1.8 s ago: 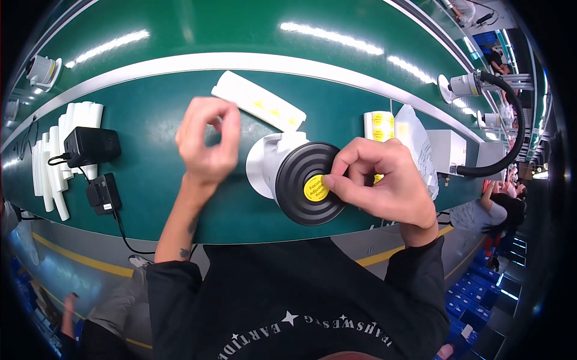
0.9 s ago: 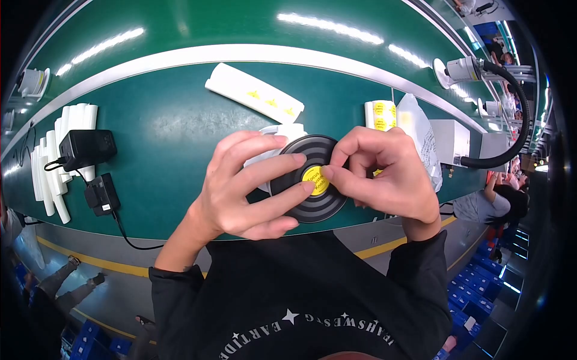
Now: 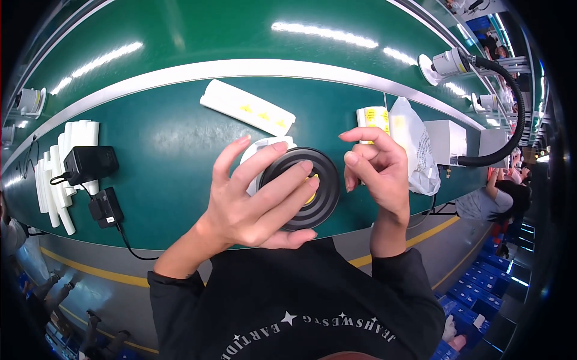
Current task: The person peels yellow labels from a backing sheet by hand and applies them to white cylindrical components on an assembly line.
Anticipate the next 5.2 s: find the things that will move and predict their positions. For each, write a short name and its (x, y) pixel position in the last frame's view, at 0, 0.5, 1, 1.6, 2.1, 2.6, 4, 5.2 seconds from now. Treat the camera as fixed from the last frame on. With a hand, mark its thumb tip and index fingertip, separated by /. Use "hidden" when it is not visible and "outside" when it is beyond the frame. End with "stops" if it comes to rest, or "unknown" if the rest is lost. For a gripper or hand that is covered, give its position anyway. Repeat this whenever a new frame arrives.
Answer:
white cylindrical projector on stand: (290, 182) (293, 177) (317, 163) (331, 156) (330, 198) (326, 175) (303, 9) outside
curled white label backing sheet: (248, 108) (248, 108) (248, 108) (248, 108) (248, 108) (248, 108) (255, 106) (284, 109)
round yellow label: (309, 193) (303, 184) (393, 155) (394, 173) (394, 188) (371, 136) hidden hidden
left hand: (313, 229)/(307, 185) (304, 231)/(306, 198) (215, 179)/(251, 112) (283, 236)/(216, 146) (228, 159)/(292, 155) (211, 163)/(256, 130) (233, 118)/(238, 91) (278, 56)/(275, 62)
right hand: (345, 157)/(343, 136) (311, 214)/(279, 152) (357, 222)/(356, 123) (346, 195)/(323, 122) (366, 243)/(328, 134) (396, 193)/(312, 136) outside (303, 151)/(306, 109)

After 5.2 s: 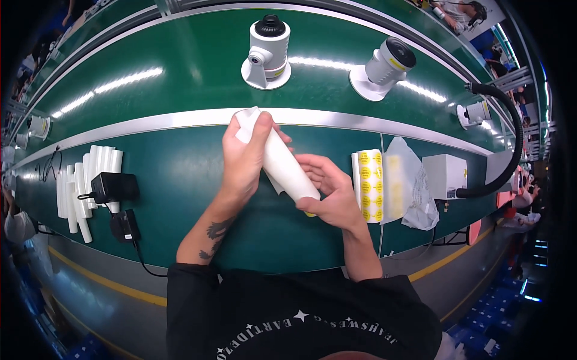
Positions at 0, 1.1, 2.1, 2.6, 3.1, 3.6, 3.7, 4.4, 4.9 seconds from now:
white cylindrical projector on stand: (386, 68) (386, 68) (345, 59) (301, 161) (271, 212) stops
curled white label backing sheet: (278, 159) (264, 146) (235, 129) (203, 119) (252, 100) (268, 101) (271, 102) (223, 156) (215, 161)
round yellow label: hidden hidden (234, 138) (204, 126) (265, 112) (290, 123) (291, 125) (279, 237) (282, 220)
round yellow label: hidden hidden (245, 162) (221, 150) (272, 132) (287, 136) (287, 136) hidden hidden
left hand: (269, 116)/(270, 118) (235, 108)/(271, 89) (222, 103)/(234, 80) (178, 95)/(200, 72) (258, 84)/(265, 66) (287, 106)/(285, 87) (292, 108)/(287, 88) (253, 160)/(238, 128) (244, 225)/(244, 212)
right hand: (293, 195)/(297, 158) (289, 175)/(287, 152) (349, 82)/(355, 71) (305, 189)/(312, 173) (312, 209)/(310, 190) (298, 129)/(302, 113) (299, 127)/(303, 114) (291, 236)/(300, 233) (294, 214)/(304, 214)

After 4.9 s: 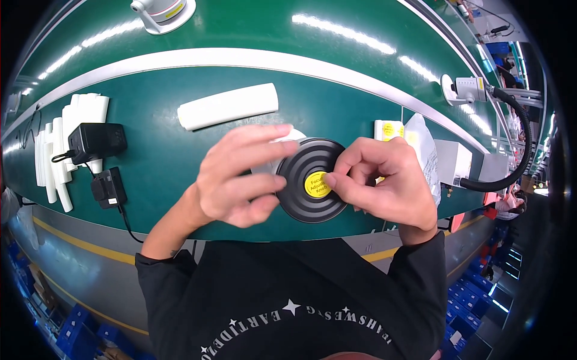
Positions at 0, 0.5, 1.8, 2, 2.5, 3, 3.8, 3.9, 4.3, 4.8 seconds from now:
white cylindrical projector on stand: (305, 175) (303, 174) (304, 170) (306, 170) (322, 159) (348, 192) (329, 192) (326, 177) (354, 42) (320, 4)
curled white label backing sheet: (228, 106) (228, 106) (228, 106) (228, 106) (228, 106) (228, 106) (228, 106) (228, 106) (228, 106) (227, 88)
round yellow label: (317, 184) (318, 184) (321, 178) (331, 172) (367, 159) (415, 203) hidden hidden hidden hidden
left hand: (277, 190)/(277, 173) (294, 213)/(304, 188) (308, 220)/(316, 186) (313, 224)/(323, 179) (295, 217)/(256, 128) (256, 133)/(301, 110) (300, 133)/(304, 128) (291, 126)/(299, 120) (237, 80)/(240, 61) (229, 106)/(218, 92)
right hand: (334, 180)/(344, 181) (335, 179)/(345, 181) (361, 143)/(364, 130) (350, 151)/(349, 130) (336, 205)/(330, 118) (387, 250)/(386, 128) (311, 210)/(320, 183) (315, 198)/(324, 161) (379, 46)/(388, 18) outside

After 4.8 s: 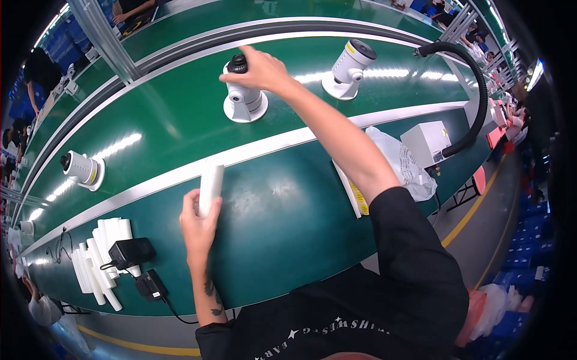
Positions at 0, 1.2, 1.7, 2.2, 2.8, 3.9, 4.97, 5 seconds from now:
white cylindrical projector on stand: (243, 89) (151, 133) stops
white cylindrical projector on stand: (350, 68) (288, 189) (277, 203) stops
curled white label backing sheet: (210, 189) (206, 162) (237, 140) (239, 135) (245, 126) (225, 132) (208, 173) (208, 173)
round yellow label: hidden hidden hidden hidden (268, 144) (254, 143) (288, 203) (288, 202)
left hand: (218, 202)/(205, 194) (204, 165)/(210, 155) (221, 136)/(243, 124) (231, 132)/(240, 117) (231, 131)/(232, 119) (245, 134)/(236, 120) (238, 186)/(219, 167) (240, 189)/(222, 170)
right hand: (234, 78)/(251, 53) (280, 220)/(299, 177) (310, 224)/(305, 186) (262, 149)/(258, 129) (273, 131)/(268, 116) (261, 140)/(255, 128) (296, 198)/(304, 196) (296, 196)/(304, 194)

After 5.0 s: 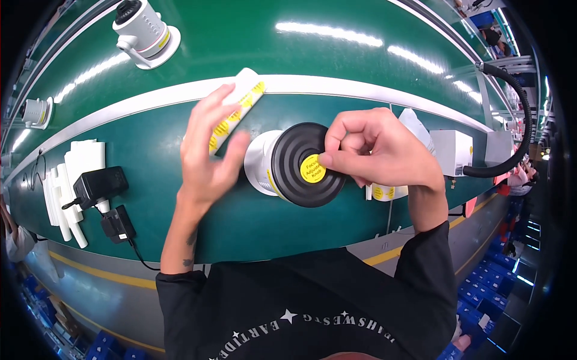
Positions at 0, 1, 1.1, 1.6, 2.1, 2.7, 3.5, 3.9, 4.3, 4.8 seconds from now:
white cylindrical projector on stand: (298, 164) (296, 167) (295, 166) (296, 165) (297, 162) (302, 156) (334, 195) (310, 185) (309, 174) (328, 19)
curled white label backing sheet: (232, 110) (232, 110) (232, 110) (232, 110) (232, 110) (232, 110) (232, 110) (232, 110) (232, 110) (213, 101)
round yellow label: hidden hidden hidden hidden hidden hidden (422, 184) (288, 160) hidden hidden
round yellow label: (313, 168) (308, 167) (306, 167) (310, 161) (305, 164) (321, 154) (422, 184) (288, 160) hidden hidden
left hand: (249, 131)/(232, 101) (297, 215)/(298, 174) (297, 215)/(296, 173) (313, 209)/(309, 170) (316, 204)/(309, 163) (254, 205)/(208, 121) (237, 140)/(292, 128) (260, 134)/(289, 146) (256, 127)/(276, 127) (217, 121)/(190, 94)
right hand: (326, 164)/(335, 164) (320, 159)/(329, 158) (319, 160)/(326, 153) (348, 132)/(343, 114) (339, 141)/(333, 132) (321, 204)/(306, 116) (391, 266)/(393, 113) (309, 206)/(315, 151) (320, 192)/(317, 135) (327, 14)/outside

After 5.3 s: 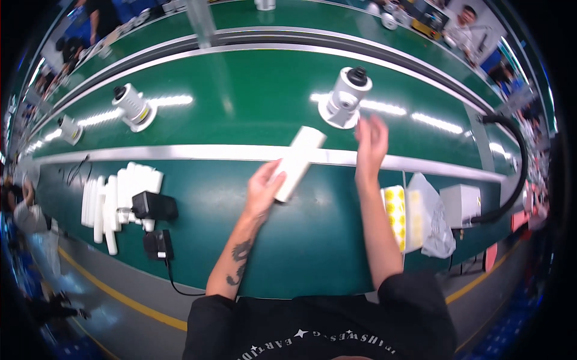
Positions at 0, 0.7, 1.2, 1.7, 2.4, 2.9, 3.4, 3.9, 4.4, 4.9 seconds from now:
curled white label backing sheet: (297, 163) (338, 165) (337, 161) (325, 160) (306, 158) (309, 161) stops
left hand: (282, 173)/(282, 161) (318, 165)/(331, 163) (325, 169)/(331, 160) (309, 174)/(314, 167) (295, 167)/(304, 162) (295, 166)/(309, 165) unknown
right hand: (357, 122)/(366, 114) (335, 174)/(334, 159) (338, 167)/(338, 154) (322, 174)/(327, 160) (306, 169)/(311, 157) stops

